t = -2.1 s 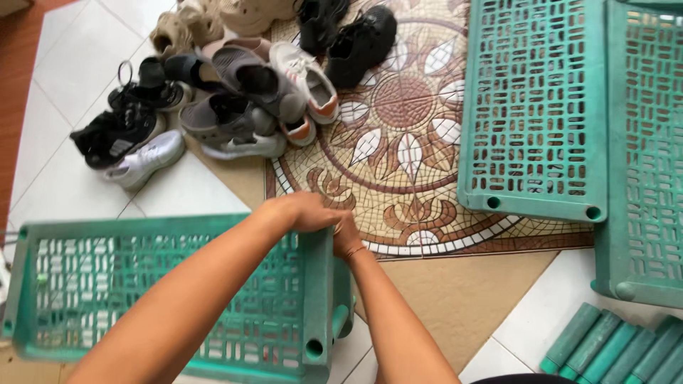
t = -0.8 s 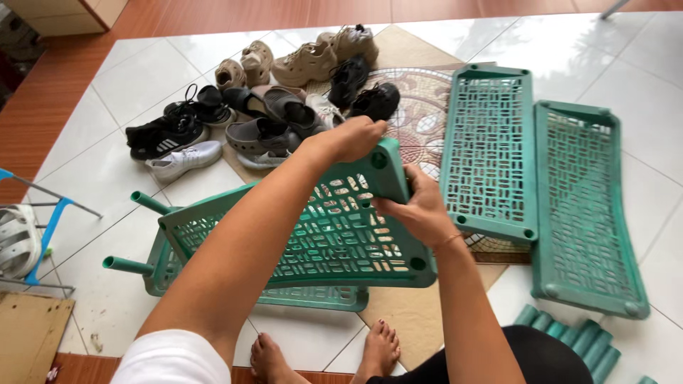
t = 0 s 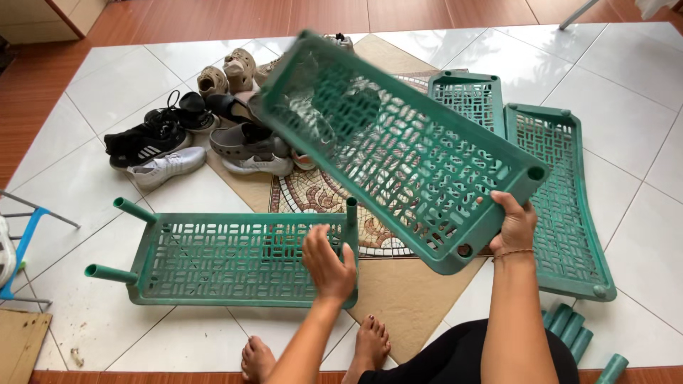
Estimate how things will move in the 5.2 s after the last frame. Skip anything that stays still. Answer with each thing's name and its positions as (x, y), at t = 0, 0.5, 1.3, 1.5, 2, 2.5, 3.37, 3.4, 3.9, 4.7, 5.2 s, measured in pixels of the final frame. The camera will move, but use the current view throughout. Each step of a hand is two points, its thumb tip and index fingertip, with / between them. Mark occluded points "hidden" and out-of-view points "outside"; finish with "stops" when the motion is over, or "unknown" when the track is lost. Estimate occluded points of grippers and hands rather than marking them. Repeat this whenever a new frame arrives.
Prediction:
green perforated plastic shelf: (397, 151) (457, 149) (438, 166) (405, 167) stops
green perforated shelf with short feet: (245, 259) (245, 259) (245, 259) (245, 259) (245, 259) (245, 259) (171, 243) (171, 241) (166, 242) (178, 234) (183, 238)
green plastic tube: hidden hidden hidden hidden (363, 250) (348, 257) (359, 269) (359, 269) (365, 272) (367, 275) (344, 280)
left hand: (345, 244)/(326, 225) (361, 274)/(348, 253) (361, 274)/(349, 251) (375, 267)/(349, 243) (293, 308)/(282, 283) (320, 290)/(304, 247) (330, 275)/(308, 241) (331, 275)/(308, 241) (334, 275)/(310, 240) (339, 278)/(315, 240) (339, 270)/(313, 239)
right hand: (494, 194)/(500, 186) (504, 211)/(507, 204) (473, 220)/(469, 226) (443, 224)/(457, 220) (355, 248)/(362, 236) (347, 257)/(349, 246) (355, 276)/(354, 270) (354, 275)/(352, 268) (340, 272)/(346, 277) (338, 269)/(360, 277) (329, 276)/(327, 263)

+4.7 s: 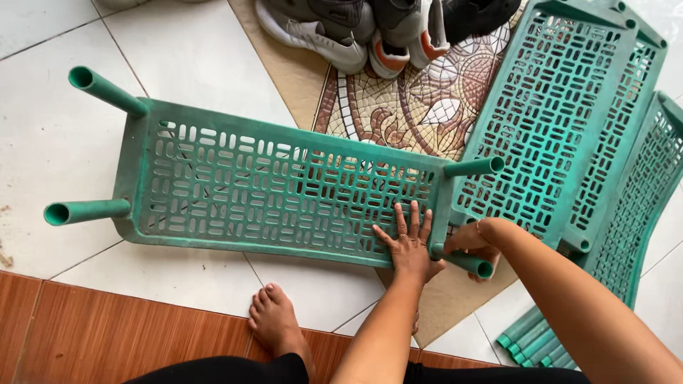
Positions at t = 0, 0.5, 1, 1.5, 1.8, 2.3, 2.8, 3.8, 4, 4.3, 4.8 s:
green perforated shelf with short feet: (286, 187) (284, 187) (292, 186) (306, 179) (293, 191) (266, 173) (283, 182) (302, 186) (311, 187) (311, 187) (302, 183)
green plastic tube: (466, 262) (448, 267) (493, 254) (447, 244) (438, 233) (580, 257) (505, 298) (503, 308) stops
left hand: (446, 265)/(427, 208) (441, 251)/(427, 207) (436, 275)/(426, 208) (422, 287)/(417, 236) (432, 281)/(425, 235) (443, 276)/(439, 232) (429, 265)/(432, 223) (451, 272)/(429, 225) (452, 249)/(429, 197) (434, 178)/(432, 156) (439, 238)/(415, 212)
right hand: (444, 253)/(462, 266) (445, 268)/(442, 248) (482, 276)/(487, 269) (464, 273)/(473, 264) (456, 269)/(455, 266) (622, 317)/(620, 300) (523, 325)/(531, 330) (518, 304)/(533, 302) (513, 267)/(506, 282) (517, 209)/(504, 190) (485, 169)/(495, 148)

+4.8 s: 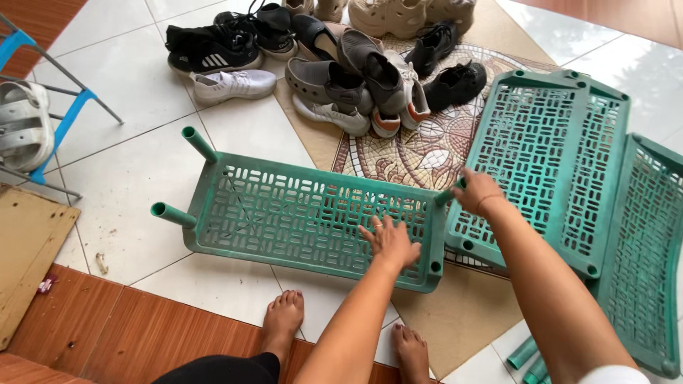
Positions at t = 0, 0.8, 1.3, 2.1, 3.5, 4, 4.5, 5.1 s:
green perforated shelf with short feet: (315, 219) (290, 231) (287, 239) (292, 240) (285, 238) (273, 239) stops
green plastic tube: (449, 192) (435, 214) (435, 217) (440, 216) (432, 215) (424, 209) (420, 206) (432, 217)
left hand: (420, 245)/(399, 226) (423, 256)/(403, 201) (425, 254)/(404, 202) (426, 254)/(404, 203) (424, 251)/(401, 200) stops
right hand: (454, 186)/(460, 170) (433, 228)/(437, 220) (433, 218)/(436, 211) (445, 225)/(442, 207) (426, 228)/(431, 212) (409, 202)/(417, 208) (412, 205)/(431, 205) (423, 222)/(436, 228)

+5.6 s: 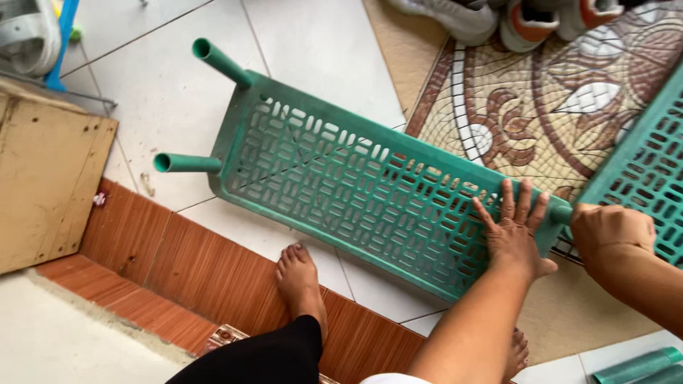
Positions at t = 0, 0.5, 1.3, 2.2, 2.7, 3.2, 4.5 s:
green perforated shelf with short feet: (374, 192) (374, 190) (375, 188) (350, 187) (329, 186) (351, 193) (347, 197)
green plastic tube: (592, 220) (589, 218) (600, 219) (584, 238) (609, 234) outside (650, 370)
left hand: (552, 266)/(543, 190) (549, 264)/(539, 191) (551, 263)/(541, 188) (542, 263)/(530, 185) (531, 250)/(517, 174) (540, 245)/(527, 171) (522, 243)/(507, 164)
right hand: (594, 240)/(601, 222) (587, 228)/(591, 228) (594, 229)/(600, 231) (589, 255)/(614, 236) (572, 255)/(595, 245) (640, 357)/(640, 375) (584, 308)/(625, 307)

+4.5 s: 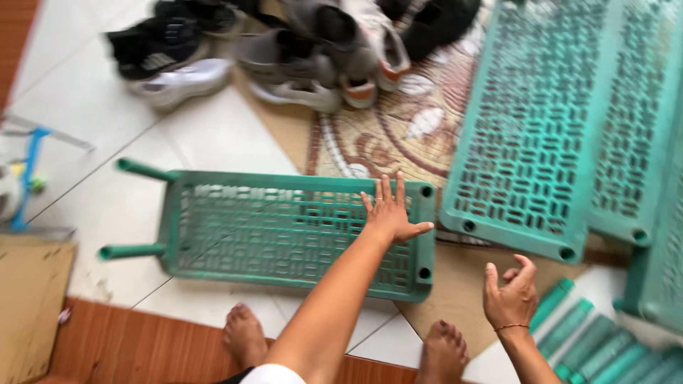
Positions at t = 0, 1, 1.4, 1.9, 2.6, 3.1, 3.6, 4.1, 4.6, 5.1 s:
green perforated shelf with short feet: (299, 233) (261, 234) (260, 208) (244, 196) (268, 183) (247, 189) (225, 183) (219, 183) (226, 184) (236, 185)
green plastic tube: (131, 252) (131, 252) (146, 235) (203, 253) (245, 248) (209, 234) (192, 238) (194, 236) (211, 252) (188, 243)
left hand: (425, 229)/(397, 175) (184, 247)/(174, 231) (172, 236)/(171, 232) (207, 261)/(177, 241) (219, 258)/(210, 249) (206, 253)/(184, 238) (204, 248)/(171, 227) (204, 251)/(174, 228) (216, 258)/(176, 231) (216, 250)/(185, 227)
right hand: (489, 269)/(519, 260) (274, 257)/(276, 223) (301, 272)/(277, 233) (174, 225)/(208, 227) (244, 251)/(248, 248) (215, 241)/(218, 236) (208, 239)/(209, 238) (207, 238)/(203, 230) (212, 265)/(220, 262) (206, 253)/(205, 234)

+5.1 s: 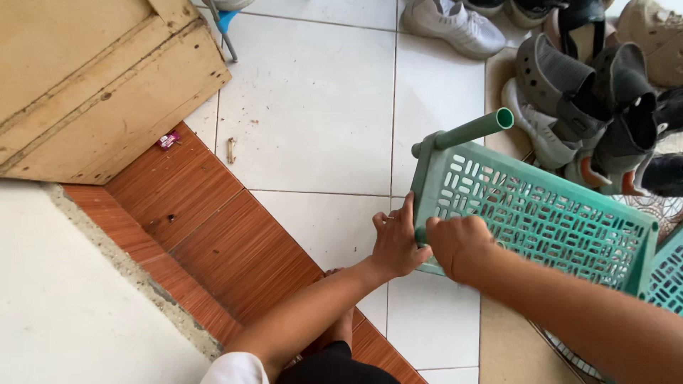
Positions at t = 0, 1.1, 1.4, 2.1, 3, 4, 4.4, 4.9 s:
green perforated shelf with short feet: (534, 222) (541, 230) (546, 235) (520, 243) (497, 229) (532, 257) (519, 253) (509, 256)
green plastic tube: (448, 240) (443, 224) (432, 227) outside outside hidden hidden hidden
green plastic tube: (474, 129) (474, 129) (474, 129) (474, 129) (474, 129) (471, 159) (444, 169) (410, 169)
left hand: (426, 247)/(406, 195) (415, 247)/(380, 188) (415, 246)/(377, 189) (409, 230)/(389, 190) (407, 222)/(383, 186) (419, 220)/(389, 189) stops
right hand: (449, 259)/(452, 235) (451, 240)/(461, 223) (436, 246)/(449, 241) outside outside (425, 174)/(420, 193) (422, 211)/(434, 212) (443, 214)/(441, 199)

